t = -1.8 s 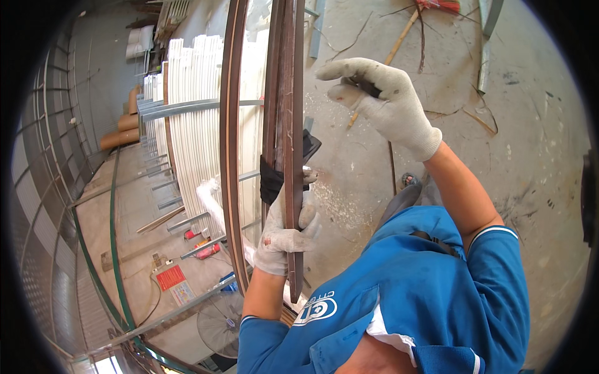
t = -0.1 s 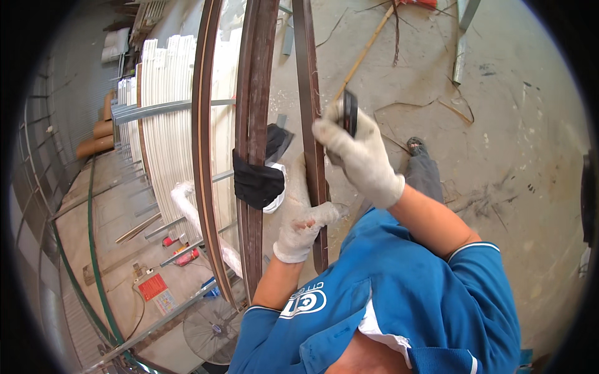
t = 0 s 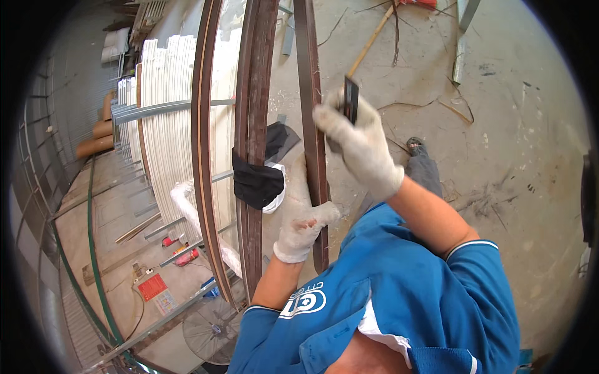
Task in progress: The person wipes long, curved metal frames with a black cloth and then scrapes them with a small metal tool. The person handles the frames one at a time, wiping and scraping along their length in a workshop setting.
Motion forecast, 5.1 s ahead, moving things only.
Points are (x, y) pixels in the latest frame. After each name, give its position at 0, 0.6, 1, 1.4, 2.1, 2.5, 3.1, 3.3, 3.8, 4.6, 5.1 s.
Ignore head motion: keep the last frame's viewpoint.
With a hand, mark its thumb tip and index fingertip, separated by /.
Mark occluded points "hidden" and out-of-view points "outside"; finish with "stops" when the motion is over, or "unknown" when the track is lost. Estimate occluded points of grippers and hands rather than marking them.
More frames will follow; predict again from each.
long brown frame strip: (311, 103) (316, 95) (325, 95) (330, 92) (331, 96) (327, 90) (323, 92) (323, 95) stops
small metal scraper blade: (351, 99) (356, 65) (368, 108) (368, 69) (369, 87) (398, 40) (421, 30) (376, 102) (390, 78) (385, 64) (333, 55)
left hand: (344, 210)/(316, 146) (357, 212)/(327, 143) (364, 210)/(335, 144) (360, 213)/(334, 146) (368, 211)/(338, 143) (364, 211)/(331, 144) (360, 206)/(321, 141) (360, 207)/(324, 141) (361, 204)/(325, 142) (354, 201)/(313, 141) (357, 196)/(319, 142)
right hand: (314, 105)/(323, 110) (322, 74)/(327, 77) (336, 113)/(338, 115) (335, 76)/(337, 81) (336, 79)/(338, 88) (379, 19)/(366, 26) (391, 33)/(383, 28) (345, 98)/(342, 85) (357, 72)/(358, 65) (353, 58)/(352, 55) (350, 56)/(344, 45)

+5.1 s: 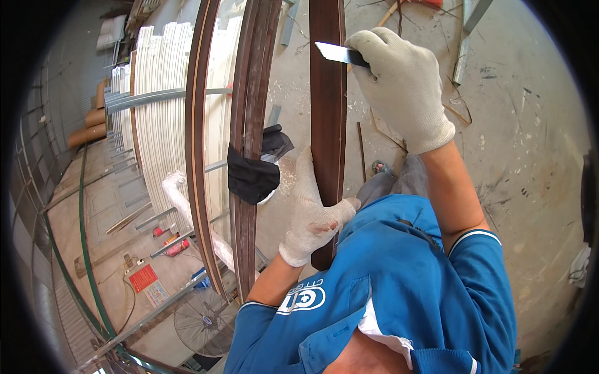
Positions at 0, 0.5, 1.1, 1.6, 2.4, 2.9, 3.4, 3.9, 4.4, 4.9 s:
long brown frame strip: (328, 98) (324, 96) (327, 98) (326, 88) (328, 68) (327, 52) (306, 29) (285, 52) (295, 72) (305, 99)
small metal scraper blade: (343, 55) (415, 41) (370, 110) (398, 58) (426, 37) (371, 89) (442, 55) (392, 42) (335, 11) (327, 23)
left hand: (359, 203)/(321, 144) (352, 203)/(313, 143) (361, 201)/(317, 144) (355, 202)/(316, 142) (356, 198)/(321, 138) (358, 192)/(324, 135) (320, 201)/(296, 154) (275, 267)/(258, 253) (284, 300)/(271, 294) (285, 305)/(271, 294)
right hand: (360, 58)/(356, 46) (389, 34)/(388, 24) (363, 103)/(354, 83) (373, 58)/(378, 44) (397, 26)/(398, 24) (349, 90)/(348, 91) (432, 46)/(413, 55) (375, 34)/(364, 41) (320, 0)/(314, 5) (304, 28)/(293, 28)

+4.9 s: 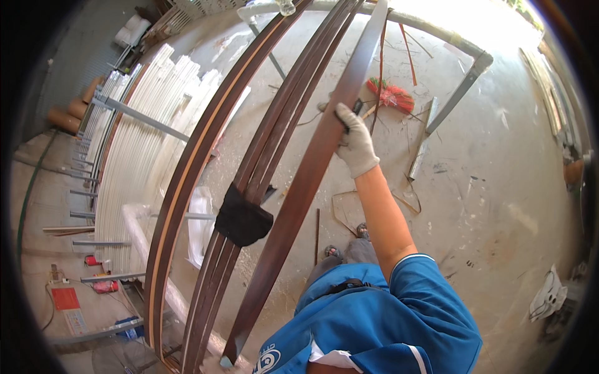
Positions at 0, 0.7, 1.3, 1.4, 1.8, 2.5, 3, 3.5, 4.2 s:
long brown frame strip: (314, 164) (330, 200) (315, 241) (314, 244) (318, 242) (321, 238) (322, 237) (322, 237) (316, 247)
small metal scraper blade: (356, 109) (363, 158) (361, 170) (356, 182) (335, 237) (369, 177) (387, 164) (404, 151) (377, 192)
left hand: (237, 368)/(221, 355) (267, 330)/(263, 319) (275, 325)/(267, 315) (276, 325)/(269, 316) (285, 314)/(278, 305) (287, 312)/(280, 305) (288, 313)/(278, 304) (289, 314)/(277, 305) (291, 313)/(283, 306)
right hand: (340, 107)/(330, 105) (353, 159)/(341, 153) (347, 172)/(339, 165) (342, 184)/(336, 175) (321, 241)/(320, 222) (369, 176)/(364, 170) (329, 255)/(307, 249) (404, 151)/(401, 145) (368, 196)/(361, 196)

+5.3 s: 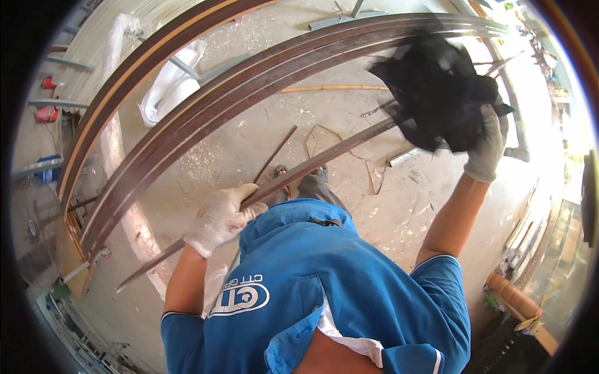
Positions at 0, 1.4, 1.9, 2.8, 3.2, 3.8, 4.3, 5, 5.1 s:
long brown frame strip: (342, 148) (274, 188) (291, 166) (266, 168) (283, 156) (249, 173) (213, 195) (191, 216) (190, 218)
black cloth: (438, 92) (303, 172) (300, 179) (290, 148) (407, 115) (397, 87) (274, 145) (220, 188) (242, 174)
left hand: (268, 206)/(257, 195) (246, 222)/(236, 206) (246, 219)/(232, 203) (235, 210)/(222, 201) (234, 207)/(224, 199) (183, 235)/(169, 229) (173, 241)/(160, 239) (159, 250)/(148, 255) (161, 249)/(149, 253)
right hand: (476, 94)/(474, 78) (308, 153)/(305, 149) (241, 201)/(242, 201) (296, 130)/(297, 127) (333, 96)/(334, 94) (395, 62)/(397, 61) (265, 116)/(278, 115) (214, 167)/(224, 168) (230, 155)/(238, 158)

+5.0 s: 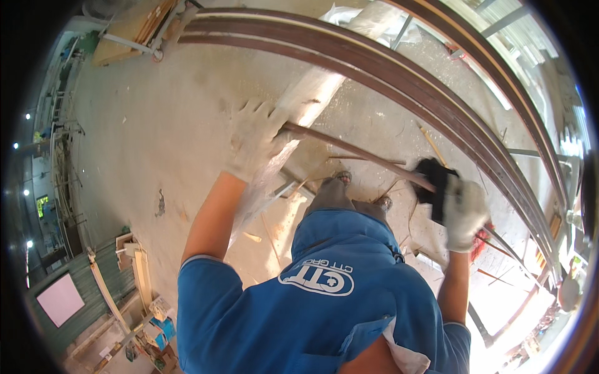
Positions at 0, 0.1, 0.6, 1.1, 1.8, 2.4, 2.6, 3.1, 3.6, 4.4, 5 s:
long brown frame strip: (388, 166) (388, 167) (434, 194) (438, 206) (479, 242) (466, 237) (476, 242) (482, 243) (482, 239) (475, 232) (475, 230)
black cloth: (434, 187) (457, 203) (349, 147) (494, 242) (516, 263) (491, 243) (517, 274) (472, 252) (490, 234) (502, 272) (496, 278)
left hand: (303, 134)/(284, 122) (305, 137)/(285, 122) (291, 132)/(279, 120) (289, 132)/(272, 117) (445, 220)/(449, 213) (436, 225)/(437, 210) (448, 234)/(449, 216) (443, 235)/(438, 217) (448, 237)/(443, 218) (444, 233)/(444, 213) (438, 229)/(448, 205)
right hand: (450, 175)/(457, 187) (463, 184)/(467, 194) (375, 155)/(372, 150) (507, 241)/(511, 241) (528, 264)/(525, 266) (499, 249)/(499, 252) (527, 270)/(530, 272) (481, 245)/(484, 247) (473, 240)/(471, 245) (512, 282)/(511, 277) (504, 284)/(504, 281)

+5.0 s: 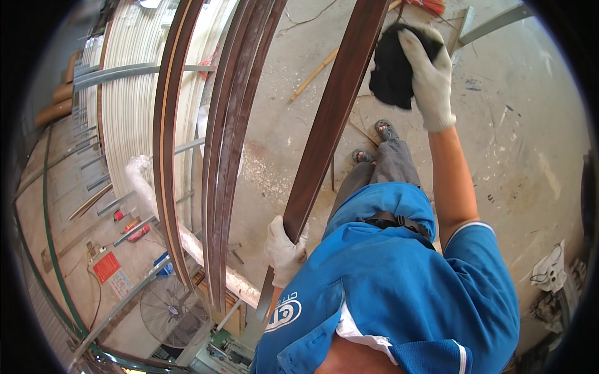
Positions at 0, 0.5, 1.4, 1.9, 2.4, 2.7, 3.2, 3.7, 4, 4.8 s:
long brown frame strip: (335, 108) (340, 115) (329, 106) (349, 71) (368, 83) (366, 88) (314, 136) (322, 123) (327, 116) (351, 40)
black cloth: (394, 67) (388, 66) (355, 88) outside outside outside (344, 146) (320, 151) (331, 28) outside
left hand: (307, 224)/(281, 217) (313, 226)/(294, 218) (304, 225)/(291, 220) (303, 232)/(296, 227) (312, 236)/(305, 231) (313, 235)/(305, 232) (290, 227)/(282, 225) (296, 221)/(290, 221) (286, 258)/(285, 256) (345, 107)/(328, 110)
right hand: (404, 37)/(402, 30) (384, 15)/(391, 7) (341, 55)/(343, 45) unknown

